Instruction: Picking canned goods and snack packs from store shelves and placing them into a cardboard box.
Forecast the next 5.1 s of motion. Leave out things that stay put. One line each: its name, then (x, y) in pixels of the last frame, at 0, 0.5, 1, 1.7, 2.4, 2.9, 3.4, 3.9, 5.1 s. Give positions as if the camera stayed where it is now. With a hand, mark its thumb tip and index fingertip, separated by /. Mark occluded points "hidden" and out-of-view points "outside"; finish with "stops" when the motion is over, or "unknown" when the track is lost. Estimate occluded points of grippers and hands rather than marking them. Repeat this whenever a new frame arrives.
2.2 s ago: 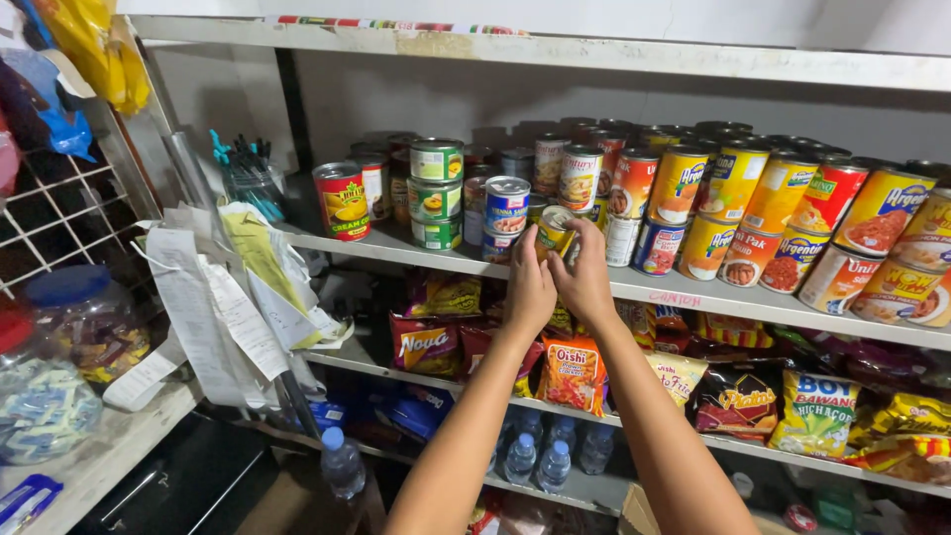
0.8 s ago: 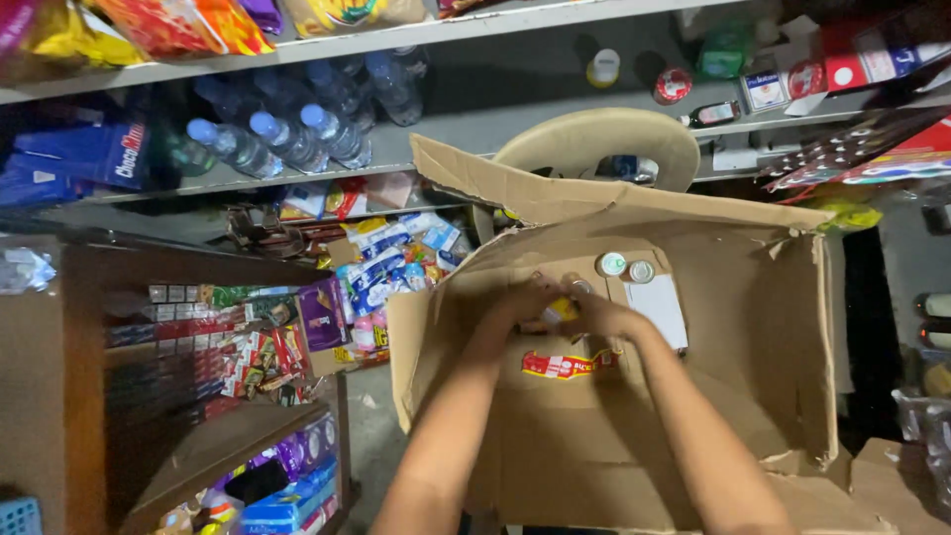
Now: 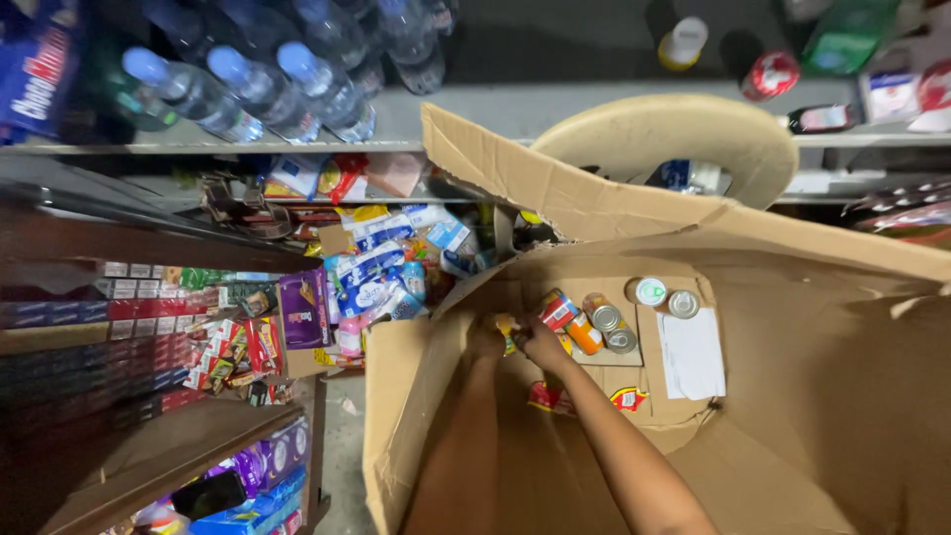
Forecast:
yellow and green San Marino can: (507, 333) hidden hidden hidden hidden (481, 366) stops
short blue can: hidden hidden hidden hidden hidden hidden (769, 489) (566, 410) hidden
left hand: (503, 320)/(492, 299) (577, 230)/(581, 220) unknown
right hand: (517, 336)/(518, 322) (579, 221)/(581, 210) unknown

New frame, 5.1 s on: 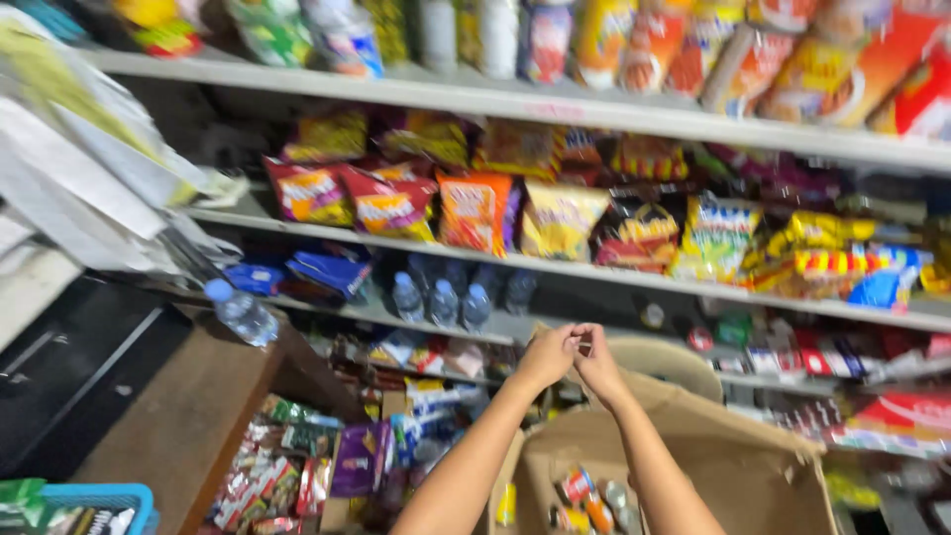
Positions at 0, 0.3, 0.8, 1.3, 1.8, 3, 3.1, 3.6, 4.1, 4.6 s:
short blue can: (354, 49) (354, 49) (314, 32) (335, 27) (470, 84) (566, 489) (563, 479) (534, 467) stops
left hand: (572, 340)/(578, 327) (473, 201)/(470, 163) (335, 59)/(309, 10) (328, 46)/(334, 42) (429, 91)/(451, 61) (559, 480)/(559, 483) (558, 471)/(554, 465) (593, 446)/(597, 447) (598, 301)/(599, 270) (359, 22)/outside
right hand: (566, 347)/(573, 333) (474, 206)/(477, 176) (346, 69)/(327, 8) (340, 62)/(370, 34) (454, 125)/(509, 35) (559, 504)/(572, 475) (559, 493)/(561, 470) (585, 450)/(583, 432) (600, 300)/(607, 272) (376, 30)/outside

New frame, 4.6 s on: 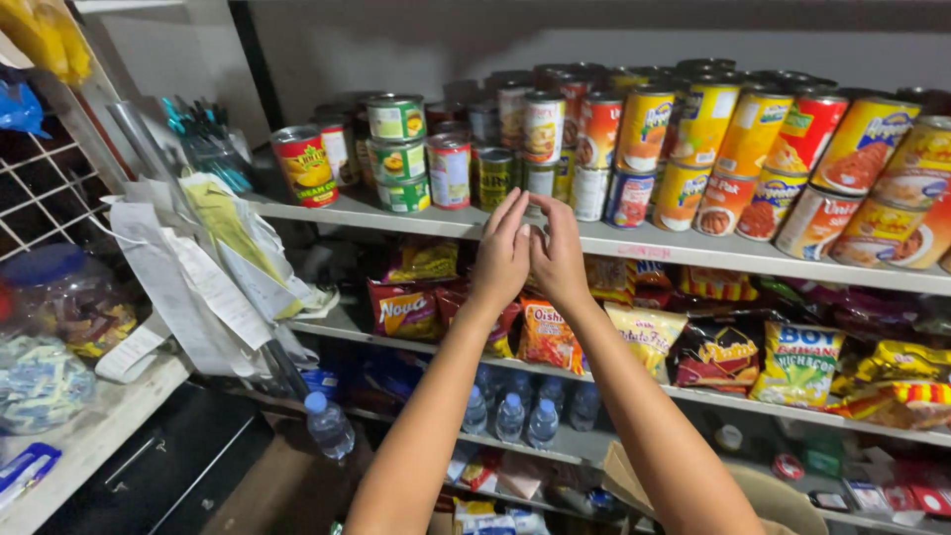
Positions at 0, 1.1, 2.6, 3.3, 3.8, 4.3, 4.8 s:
dark can with yellow lettering: (496, 178) (496, 202) outside outside stops
left hand: (527, 226)/(526, 193) (488, 213)/(496, 196) outside outside outside (642, 339)/(644, 315) (552, 199)/(519, 148)
right hand: (536, 230)/(537, 192) (496, 217)/(516, 193) outside outside outside (640, 351)/(624, 318) (542, 210)/(555, 161)

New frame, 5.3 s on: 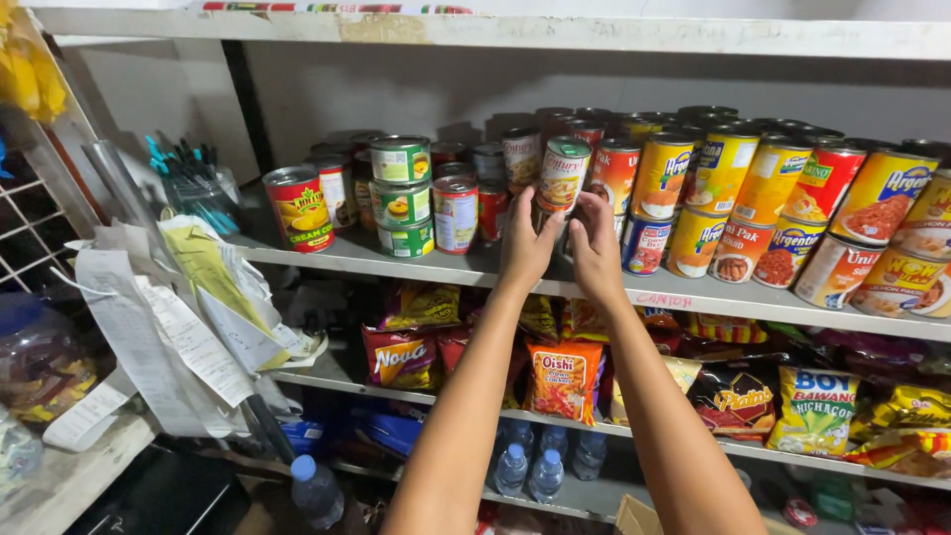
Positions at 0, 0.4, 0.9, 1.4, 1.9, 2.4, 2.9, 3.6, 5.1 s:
white Century tuna can: (562, 175) (578, 190) (606, 246) (838, 474) outside outside outside stops
dark gold can with grey panel: (556, 224) (556, 224) (556, 224) (556, 224) (556, 224) (556, 224) (556, 224) (556, 224) (593, 225)
left hand: (562, 213)/(535, 183) (558, 229)/(540, 184) (575, 257)/(583, 210) (846, 501)/(818, 438) outside outside outside (693, 422)/(691, 392) (562, 223)/(567, 210)
right hand: (572, 223)/(580, 196) (561, 229)/(593, 197) (575, 262)/(612, 221) (878, 489)/(909, 460) outside outside outside (693, 428)/(690, 398) (578, 241)/(626, 207)

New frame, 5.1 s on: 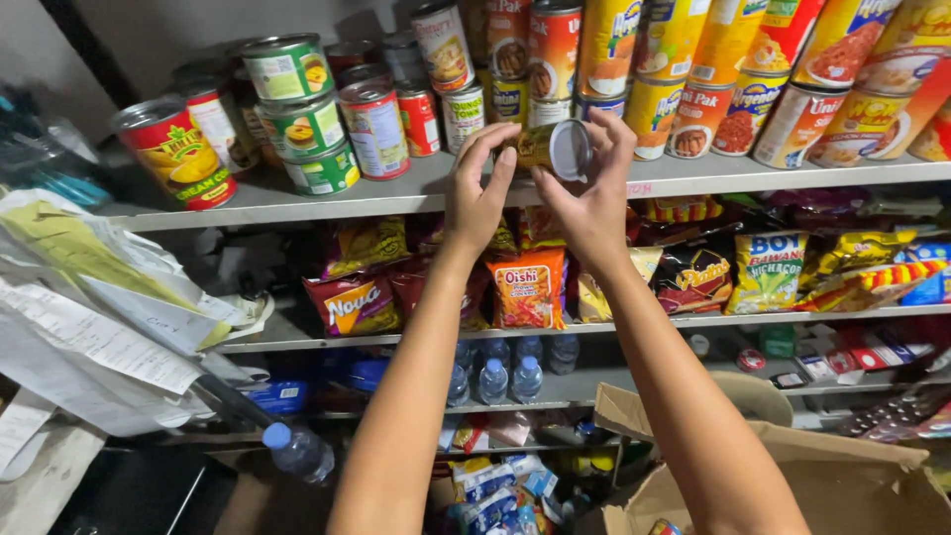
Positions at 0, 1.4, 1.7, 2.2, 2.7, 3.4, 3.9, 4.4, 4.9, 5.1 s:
dark gold can with grey panel: (554, 149) outside outside outside outside stops
red and white can: (376, 129) (376, 129) (376, 129) (376, 129) (376, 129) (376, 129) (405, 115) (432, 146) (586, 198) (725, 287)
left hand: (512, 149)/(516, 129) outside outside (672, 518)/(673, 512) (731, 407)/(741, 388) (435, 185)/(438, 139) (390, 171)/(355, 113) (384, 172)/(389, 121) (518, 199)/(527, 160) (711, 305)/(685, 247)
right hand: (536, 170)/(593, 114) outside/(676, 530) outside (668, 526)/(661, 515) (733, 408)/(739, 393) (451, 180)/(450, 134) (406, 152)/(406, 84) (404, 162)/(440, 100) (615, 218)/(668, 167) (790, 283)/(819, 269)

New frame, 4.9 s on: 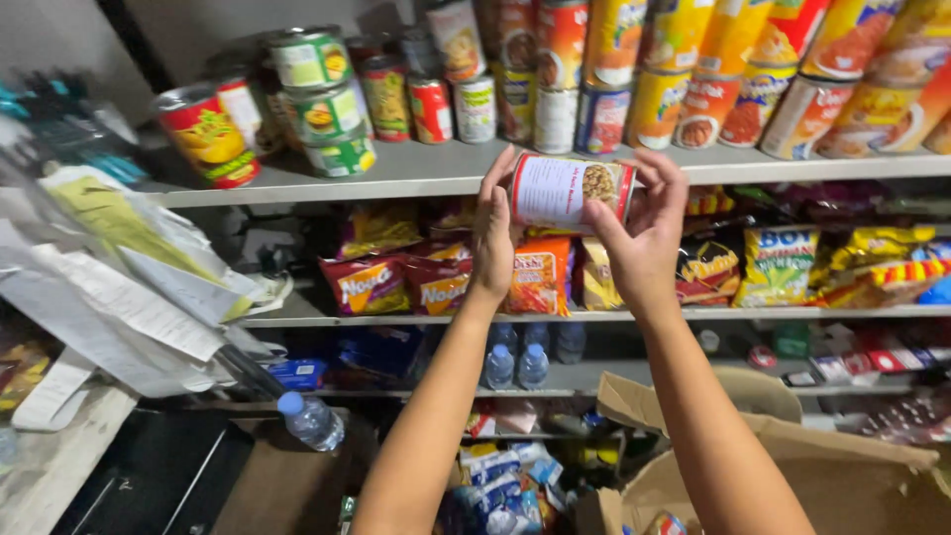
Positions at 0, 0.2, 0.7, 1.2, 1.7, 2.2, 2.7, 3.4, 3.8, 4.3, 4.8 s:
red and white can: (572, 192) (700, 281) (779, 478) outside outside hidden hidden hidden hidden hidden hidden
short green and white can: (309, 58) (309, 58) (309, 58) (309, 58) (309, 58) (309, 58) (309, 58) (309, 58) (328, 53) (342, 54) (416, 64)
left hand: (501, 190)/(513, 154) (677, 294)/(662, 240) (764, 454)/(739, 442) outside outside outside/(736, 531) (715, 373)/(717, 360) (425, 172)/(419, 142) (364, 131)/(291, 92) (368, 112)/(310, 104) (353, 142)/(330, 116)
right hand: (588, 209)/(639, 163) (758, 277)/(791, 264) (827, 470)/(819, 464) (758, 523)/(751, 525) outside outside (690, 380)/(686, 375) (439, 187)/(420, 160) (337, 86)/(332, 24) (307, 65)/(352, 39) (400, 109)/(438, 86)

